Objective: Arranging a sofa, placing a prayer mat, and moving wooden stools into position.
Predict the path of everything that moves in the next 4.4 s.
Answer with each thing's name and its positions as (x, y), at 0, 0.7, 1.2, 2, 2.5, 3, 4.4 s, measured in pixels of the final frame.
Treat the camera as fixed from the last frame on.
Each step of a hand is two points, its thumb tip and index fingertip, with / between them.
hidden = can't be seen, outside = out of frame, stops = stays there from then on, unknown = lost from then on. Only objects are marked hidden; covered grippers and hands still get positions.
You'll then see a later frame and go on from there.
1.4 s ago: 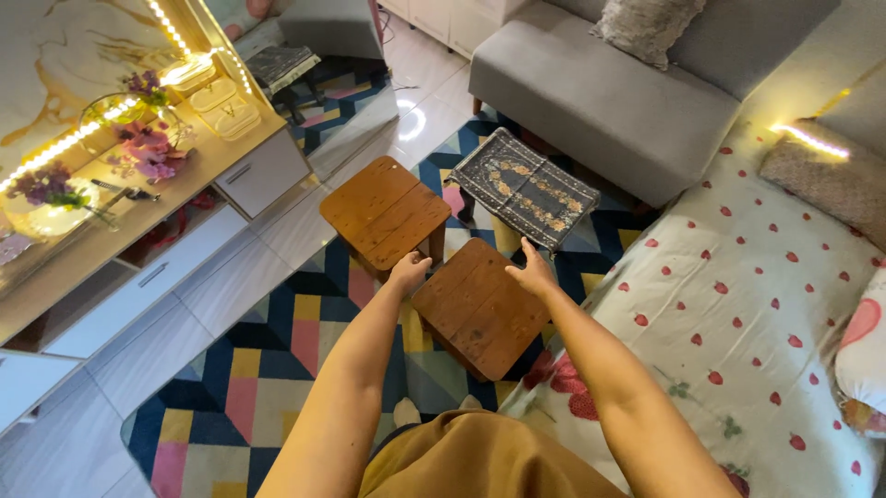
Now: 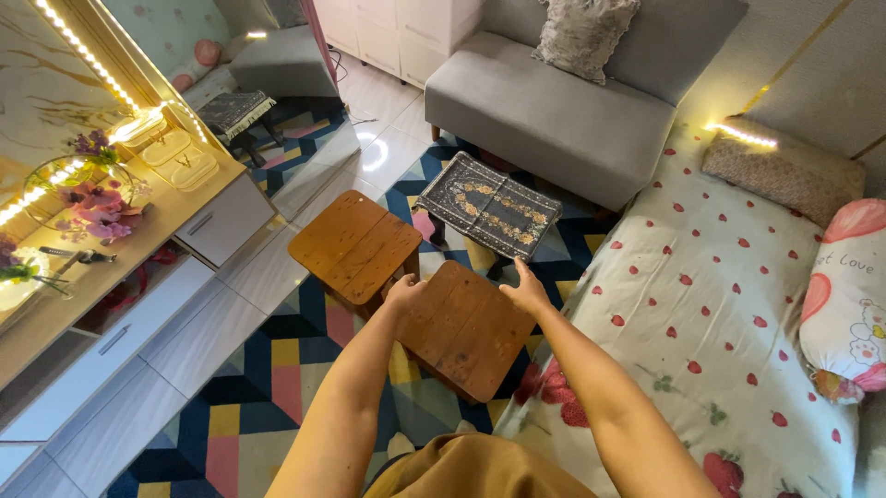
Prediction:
dark brown wooden stool: (464, 329) (464, 329) (464, 329) (464, 329) (464, 329) (464, 329) (413, 360)
left hand: (429, 281)/(411, 272) (423, 290)/(405, 280) (382, 333)/(367, 322) (365, 378)/(352, 375) (375, 358)/(363, 360) (369, 351)/(356, 348) (370, 355)/(353, 356)
right hand: (501, 286)/(517, 255) (497, 297)/(514, 261) (461, 337)/(478, 301) (438, 379)/(453, 348) (437, 364)/(449, 339) (456, 364)/(464, 345) (453, 351)/(460, 340)

